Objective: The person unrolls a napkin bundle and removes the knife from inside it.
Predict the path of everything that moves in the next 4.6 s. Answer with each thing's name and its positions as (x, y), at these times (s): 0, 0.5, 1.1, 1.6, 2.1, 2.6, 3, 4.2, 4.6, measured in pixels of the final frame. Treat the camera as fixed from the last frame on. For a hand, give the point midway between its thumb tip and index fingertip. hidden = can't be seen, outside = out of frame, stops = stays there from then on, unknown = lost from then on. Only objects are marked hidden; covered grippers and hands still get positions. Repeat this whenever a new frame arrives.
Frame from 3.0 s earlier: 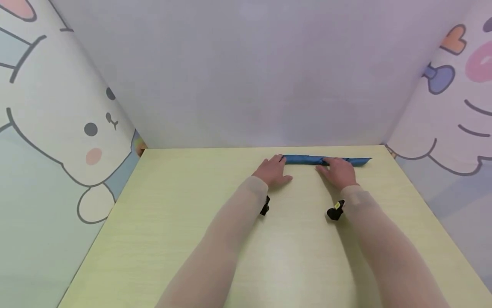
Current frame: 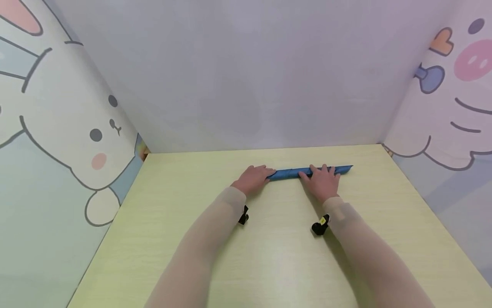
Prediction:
rolled blue napkin: (304, 173) (300, 175) (292, 181) (287, 184) (282, 189) (277, 194) stops
left hand: (273, 177) (269, 183) (264, 194) (262, 205) (259, 218) (256, 230) (255, 228) (259, 230) (262, 232)
right hand: (308, 170) (304, 173) (298, 177) (292, 181) (285, 186) (279, 192) (280, 192) (280, 197) (277, 196)

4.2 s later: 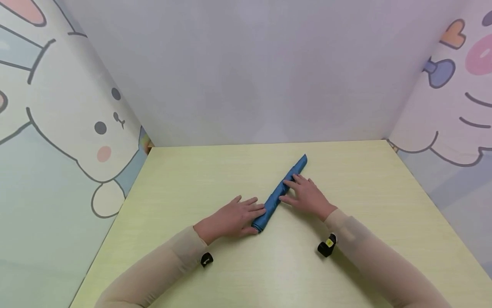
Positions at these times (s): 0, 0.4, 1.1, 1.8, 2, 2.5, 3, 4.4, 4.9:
rolled blue napkin: (281, 191) (279, 191) (274, 192) (269, 196) stops
left hand: (262, 224) (266, 226) (271, 231) (274, 239) (274, 241) (270, 218) (275, 216) stops
right hand: (283, 191) (281, 191) (275, 191) (269, 196) (269, 198) (281, 200) (280, 213) (275, 218) (276, 218)

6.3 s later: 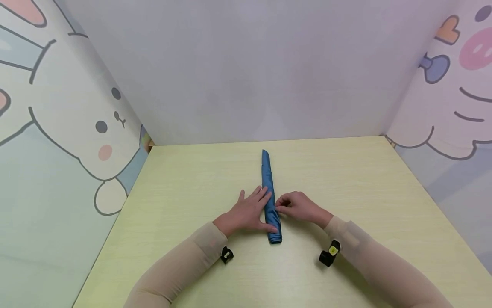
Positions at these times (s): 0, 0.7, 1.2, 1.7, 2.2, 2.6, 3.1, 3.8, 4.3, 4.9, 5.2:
right hand: (276, 211) (278, 216) (278, 216) (279, 215) (282, 214) (285, 217) (291, 221) (278, 220) (268, 218) (266, 217) (269, 211)

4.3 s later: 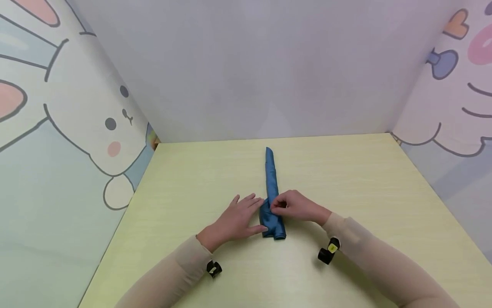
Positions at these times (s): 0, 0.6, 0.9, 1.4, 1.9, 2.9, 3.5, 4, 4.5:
rolled blue napkin: (273, 195) (272, 194) (273, 194) (273, 195) (273, 195) (272, 197) (272, 197) (270, 196) (260, 192)
right hand: (272, 214) (270, 212) (273, 207) (271, 198) (270, 200) (271, 200) (270, 202) (266, 210) (256, 205)

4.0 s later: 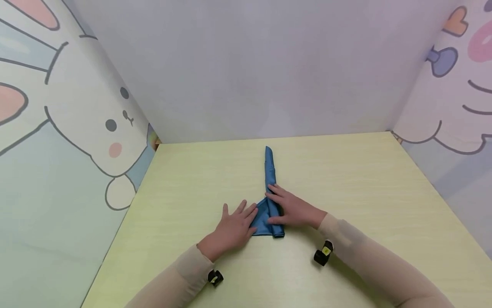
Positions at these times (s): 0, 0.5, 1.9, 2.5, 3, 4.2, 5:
rolled blue napkin: (271, 195) (260, 192) (257, 188) (258, 188) (259, 188) (263, 190) (267, 191)
left hand: (258, 222) (247, 218) (244, 213) unknown
right hand: (267, 209) (256, 205) unknown

